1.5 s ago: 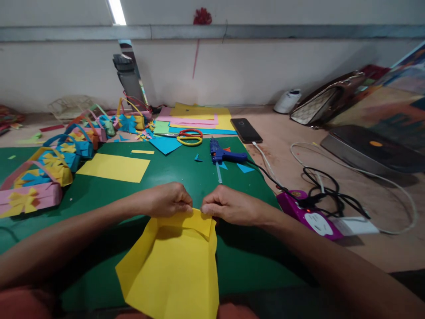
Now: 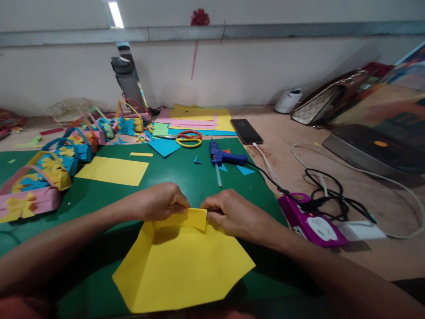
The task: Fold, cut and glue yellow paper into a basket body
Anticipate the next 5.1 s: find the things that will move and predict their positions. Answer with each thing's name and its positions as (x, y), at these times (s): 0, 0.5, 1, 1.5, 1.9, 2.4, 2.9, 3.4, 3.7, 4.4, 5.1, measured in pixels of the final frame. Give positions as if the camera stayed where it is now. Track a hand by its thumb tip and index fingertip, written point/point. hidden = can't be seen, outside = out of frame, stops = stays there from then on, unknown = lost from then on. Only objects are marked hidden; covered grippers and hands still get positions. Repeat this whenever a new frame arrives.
folded yellow paper basket body: (182, 262) (188, 265) (183, 265) (177, 272) (186, 266) (207, 264) (211, 263) (209, 270) (213, 272) (209, 271) (202, 269)
left hand: (182, 207)/(182, 219) (188, 209)/(184, 219) (185, 211)/(184, 222) (185, 213)/(183, 224) (187, 211)/(177, 218) (186, 212)/(175, 217) (184, 215)/(177, 220) (192, 214)/(176, 219) (188, 217)/(177, 221) (182, 209)/(175, 217) (184, 212)/(183, 218)
right hand: (211, 214)/(205, 224) (214, 210)/(209, 220) (211, 209)/(207, 222) (209, 212)/(215, 225) (207, 206)/(212, 217) (207, 205)/(212, 216) (210, 207)/(213, 217) (212, 208)/(216, 219) (211, 209)/(216, 219) (210, 210)/(211, 220) (208, 210)/(210, 221)

